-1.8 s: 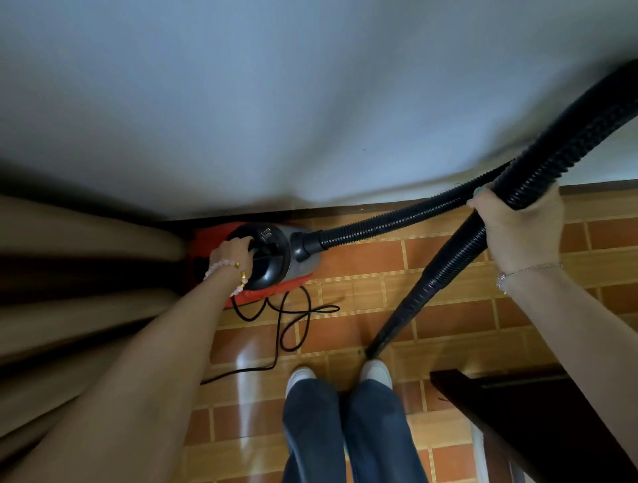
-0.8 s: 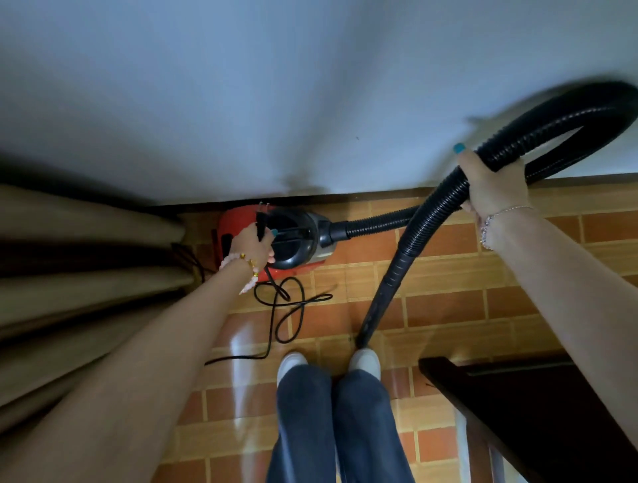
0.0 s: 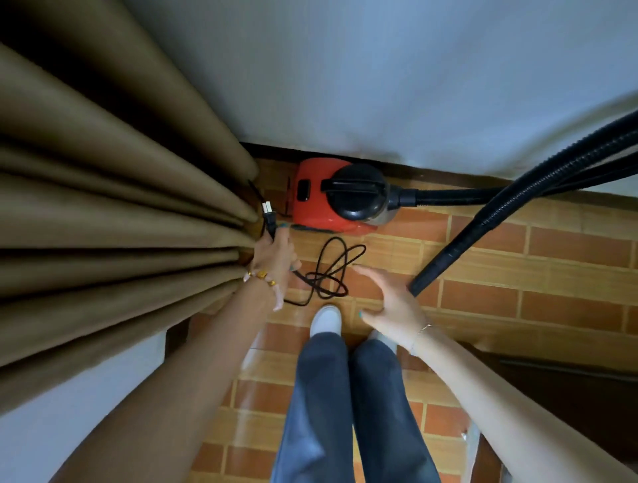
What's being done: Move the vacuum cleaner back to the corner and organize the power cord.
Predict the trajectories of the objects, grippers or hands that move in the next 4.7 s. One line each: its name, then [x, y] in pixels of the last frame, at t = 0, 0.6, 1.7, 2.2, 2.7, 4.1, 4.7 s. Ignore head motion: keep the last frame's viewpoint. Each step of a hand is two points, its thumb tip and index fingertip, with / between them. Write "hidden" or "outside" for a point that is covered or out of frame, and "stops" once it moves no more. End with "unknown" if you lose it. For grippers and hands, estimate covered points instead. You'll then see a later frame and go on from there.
black power cord: [324, 274] [331, 399] hidden hidden hidden hidden hidden
left hand: [286, 233]/[283, 243] [196, 337]/[238, 392] unknown
right hand: [361, 308]/[352, 266] [415, 460]/[396, 473] unknown

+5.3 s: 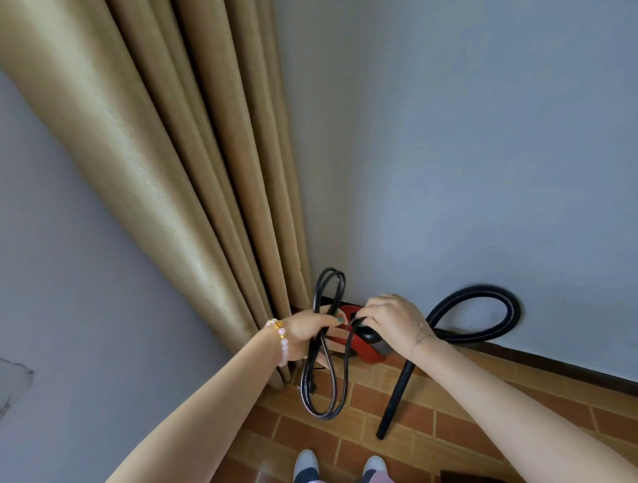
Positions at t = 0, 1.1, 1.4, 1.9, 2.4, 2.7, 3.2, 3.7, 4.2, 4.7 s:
black power cord: [325, 344] [325, 306] [327, 293] [286, 284] [281, 347] [313, 382] [313, 364] [295, 337] [317, 346] [327, 351]
left hand: [343, 325]/[348, 328] [351, 303]/[354, 298] [344, 289]/[345, 301] [304, 265]/[311, 268] [290, 330]/[295, 332] [321, 361]/[326, 366] [322, 364]/[329, 360] [306, 326]/[307, 329] [323, 337]/[323, 337] [335, 342]/[336, 340]
right hand: [364, 317]/[358, 317] [351, 276]/[339, 274] [350, 266]/[344, 265] [331, 320]/[317, 340] [324, 356]/[318, 346] [337, 392]/[327, 382] [344, 362]/[343, 340] [317, 345]/[315, 346] [322, 345]/[320, 344] [321, 357]/[322, 357]

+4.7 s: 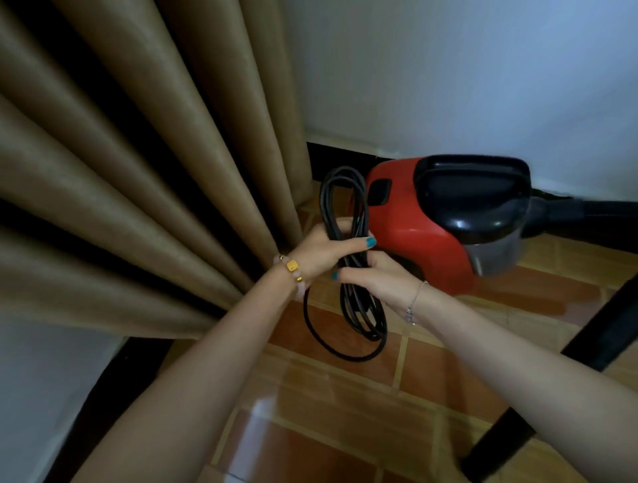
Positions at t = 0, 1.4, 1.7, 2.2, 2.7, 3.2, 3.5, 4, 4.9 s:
black vacuum hose with nozzle: [603, 334] [603, 334] [603, 334] [603, 334] [603, 334] [603, 334] [603, 334] outside outside
black power cord: [349, 261] [324, 295] [322, 283] [321, 285] [355, 295] [361, 297] [377, 300] [368, 299] [368, 299]
left hand: [373, 237]/[377, 231] [335, 280]/[338, 289] [330, 264]/[319, 272] [314, 271]/[295, 246] [340, 327]/[344, 289] [356, 311]/[359, 274] [357, 295]/[365, 275] [383, 254]/[388, 238] [440, 173]/[464, 157]
right hand: [331, 278]/[333, 278] [322, 308]/[325, 288] [323, 312]/[330, 276] [357, 307]/[337, 271] [398, 333]/[385, 293] [421, 353]/[403, 312] [550, 312]/[554, 289] [632, 264]/outside outside

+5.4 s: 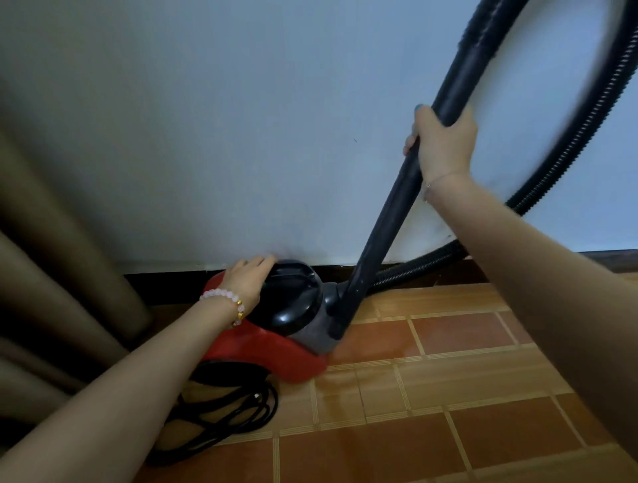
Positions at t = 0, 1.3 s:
black vacuum hose with nozzle: [478, 50] [328, 55]
left hand: [248, 282]/[270, 264] [266, 276]/[272, 262]
right hand: [421, 113]/[432, 112] [308, 200]/[319, 194]

